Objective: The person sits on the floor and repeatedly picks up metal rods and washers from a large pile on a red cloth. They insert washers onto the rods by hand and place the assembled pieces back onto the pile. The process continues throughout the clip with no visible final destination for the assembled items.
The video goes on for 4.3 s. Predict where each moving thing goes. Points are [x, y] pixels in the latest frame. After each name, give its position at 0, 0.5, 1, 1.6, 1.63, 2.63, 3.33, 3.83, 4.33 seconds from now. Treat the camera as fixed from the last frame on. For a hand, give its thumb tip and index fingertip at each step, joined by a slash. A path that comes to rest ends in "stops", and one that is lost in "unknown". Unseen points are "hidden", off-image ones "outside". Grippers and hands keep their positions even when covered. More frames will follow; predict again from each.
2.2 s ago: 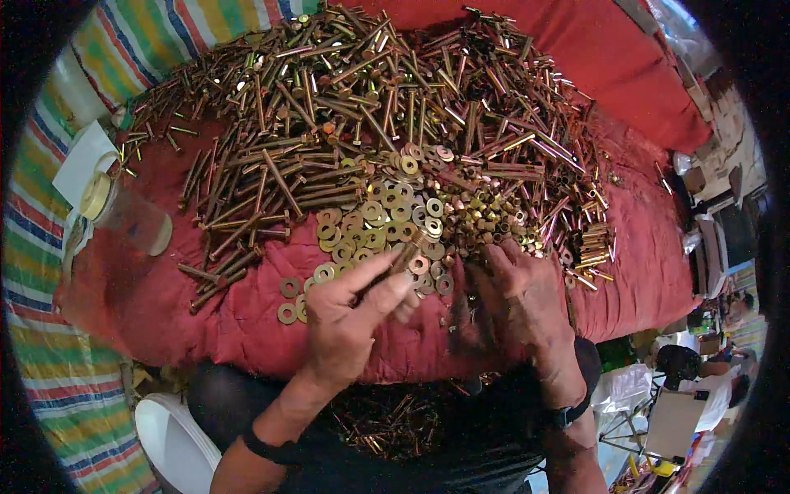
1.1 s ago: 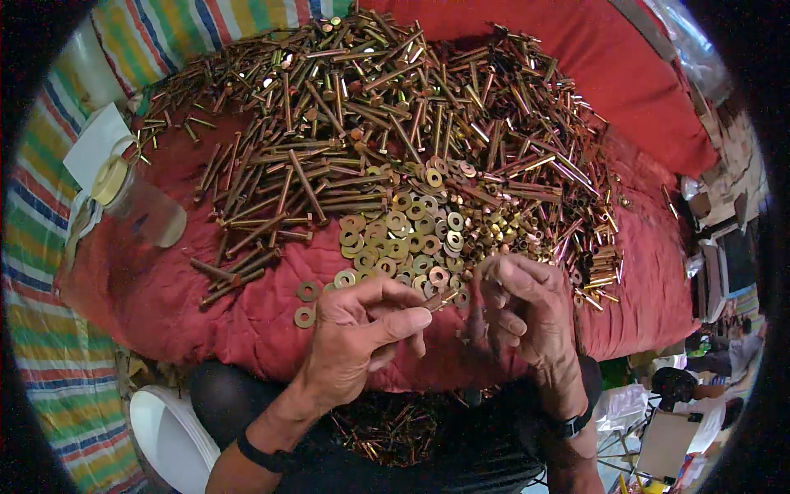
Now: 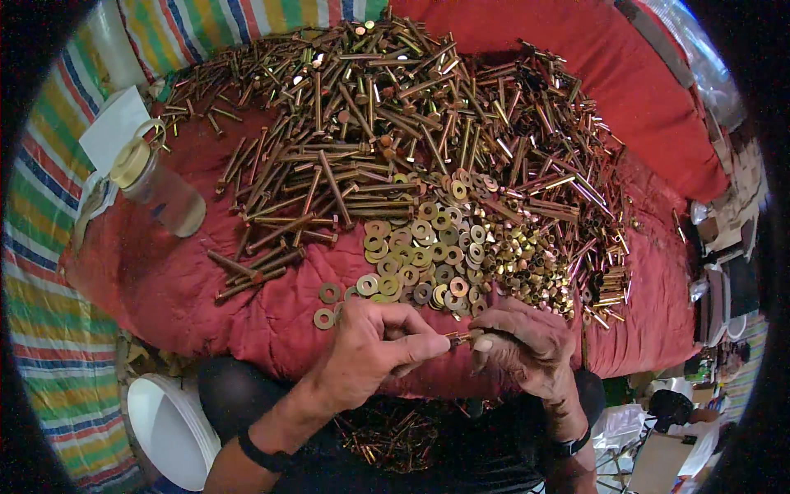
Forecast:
long hex bolt: hidden hidden hidden hidden hidden hidden hidden [306, 207] [308, 238]
left hand: [443, 343]/[433, 351] [449, 345]/[442, 345] [448, 354]/[441, 353] [447, 348]/[441, 354] [447, 348]/[440, 354] [300, 241]/[301, 213] [310, 255]/[290, 238] [294, 235]/[285, 234] [295, 214]/[286, 201]
right hand: [475, 346]/[477, 324] [516, 316]/[501, 332] [480, 338]/[485, 337] [474, 359]/[481, 327] [475, 355]/[484, 324] [523, 221]/[524, 200] [466, 288]/[457, 265] [526, 254]/[529, 230] [407, 346]/[419, 330]

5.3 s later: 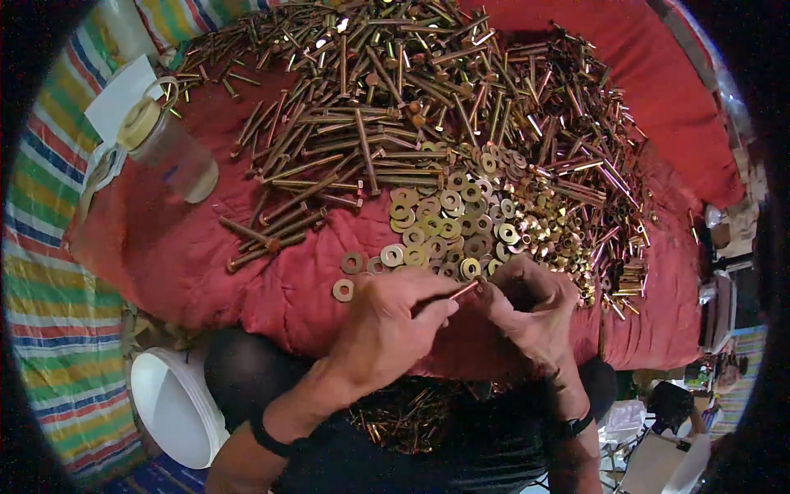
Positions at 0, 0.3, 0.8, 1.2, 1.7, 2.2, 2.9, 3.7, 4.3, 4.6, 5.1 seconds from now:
long hex bolt: [442, 300] [444, 301] [442, 293] [451, 315] [438, 341] [458, 318] [449, 329] [465, 325] stops
metal sleeve tube: hidden hidden [490, 288] [505, 312] [452, 340] [483, 312] [474, 322] [488, 321] [484, 317] [482, 313] [488, 320]
flat brass washer: [480, 284] [476, 288] [476, 287] [479, 311] hidden hidden hidden hidden hidden hidden hidden
left hand: [451, 302]/[460, 279] [452, 307]/[459, 290] [447, 302]/[448, 288] [450, 316]/[454, 306] [464, 280]/[480, 311] [473, 318]/[471, 316] [460, 315]/[459, 332] [469, 336]/[470, 317] [473, 329]/[470, 321] [470, 323]/[469, 316] [476, 328]/[472, 323]
right hand: [486, 291]/[500, 276] [488, 309]/[488, 288] [495, 303]/[493, 277] [501, 328]/[489, 297] [475, 355]/[469, 310] [520, 255]/[521, 233] [497, 341]/[502, 309] [500, 311]/[499, 307] [498, 323]/[502, 307] [498, 332]/[507, 296] [492, 338]/[502, 306]

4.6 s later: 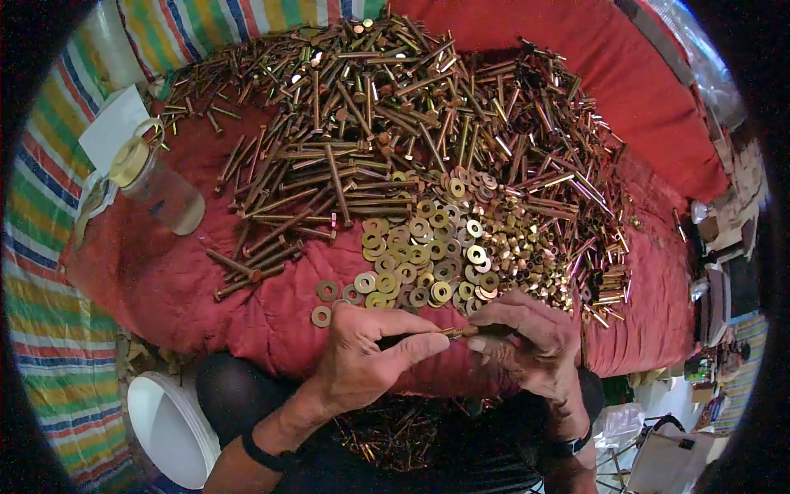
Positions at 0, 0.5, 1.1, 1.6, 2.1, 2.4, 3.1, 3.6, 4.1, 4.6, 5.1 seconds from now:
long hex bolt: [430, 337] [432, 342] [422, 382] hidden hidden hidden hidden hidden hidden hidden hidden
metal sleeve tube: [451, 333] [456, 339] [436, 389] hidden hidden hidden hidden hidden hidden hidden hidden
small brass cone nut: [472, 331] [473, 338] [460, 400] hidden hidden hidden hidden hidden hidden hidden hidden
long hex bolt: hidden hidden hidden hidden [309, 231] [319, 262] [406, 311] [415, 322] [417, 338] [405, 371] [430, 343]
metal sleeve tube: hidden hidden hidden hidden [477, 306] [473, 290] [482, 291] [477, 308] [459, 337] [420, 369] [455, 334]
flat brass washer: hidden hidden hidden hidden hidden hidden [456, 307] [439, 314] [440, 337] hidden hidden
left hand: [440, 343]/[439, 336] [444, 347]/[442, 343] [387, 284]/[387, 270] [298, 230]/[300, 209] [317, 208]/[321, 191] [314, 230]/[342, 226] [411, 314]/[415, 296] [425, 328]/[426, 312] [428, 348]/[427, 331] [429, 306]/[455, 342] [442, 337]/[446, 336]
right hand: [468, 350]/[475, 316] [462, 356]/[471, 325] [547, 242]/[549, 227] [562, 228]/[558, 201] [478, 346]/[470, 309] [462, 321]/[464, 292] [467, 307]/[466, 294] [457, 330]/[464, 292] [474, 356]/[458, 316] [456, 356]/[452, 339] [512, 276]/[514, 251]

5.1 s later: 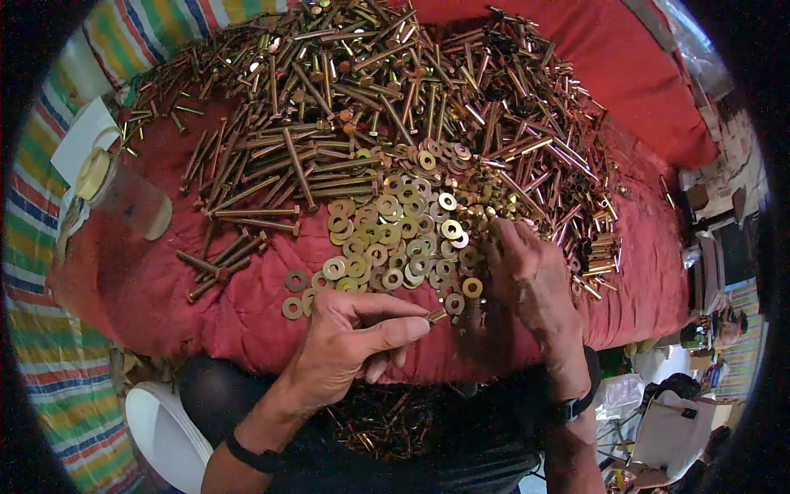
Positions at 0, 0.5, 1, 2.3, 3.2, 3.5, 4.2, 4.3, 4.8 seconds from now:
long hex bolt: [407, 329] [394, 317] [395, 332] [395, 335] [407, 335] [403, 326] [409, 333] stops
metal sleeve tube: [433, 317] [423, 303] [425, 322] [423, 325] [436, 326] [428, 320] [440, 331] stops
small brass cone nut: hidden [466, 272] [447, 317] [447, 322] [457, 320] [450, 314] [459, 327] [458, 325] [451, 323]
left hand: [419, 322]/[425, 320] [407, 307]/[414, 311] [407, 325]/[412, 338] [407, 322]/[405, 341] [426, 340]/[416, 327] [418, 334]/[415, 322] [428, 340]/[426, 334] [429, 338]/[425, 333] [424, 334]/[424, 333]
right hand: [495, 250]/[494, 223] [476, 279]/[471, 258] [453, 335]/[447, 309] [453, 343]/[446, 309] [482, 294]/[469, 318] [449, 338]/[453, 295] [453, 332]/[453, 310] [454, 334]/[459, 310] [446, 349]/[453, 304]

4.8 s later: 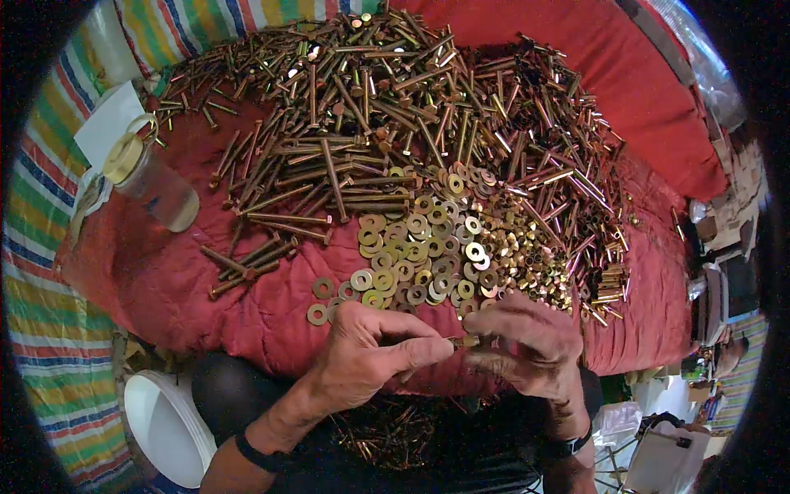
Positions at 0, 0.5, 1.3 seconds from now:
left hand: [445, 348]/[443, 347] [443, 344]/[446, 349] [292, 245]/[308, 214]
right hand: [463, 363]/[474, 322] [454, 356]/[469, 325] [550, 221]/[547, 192]

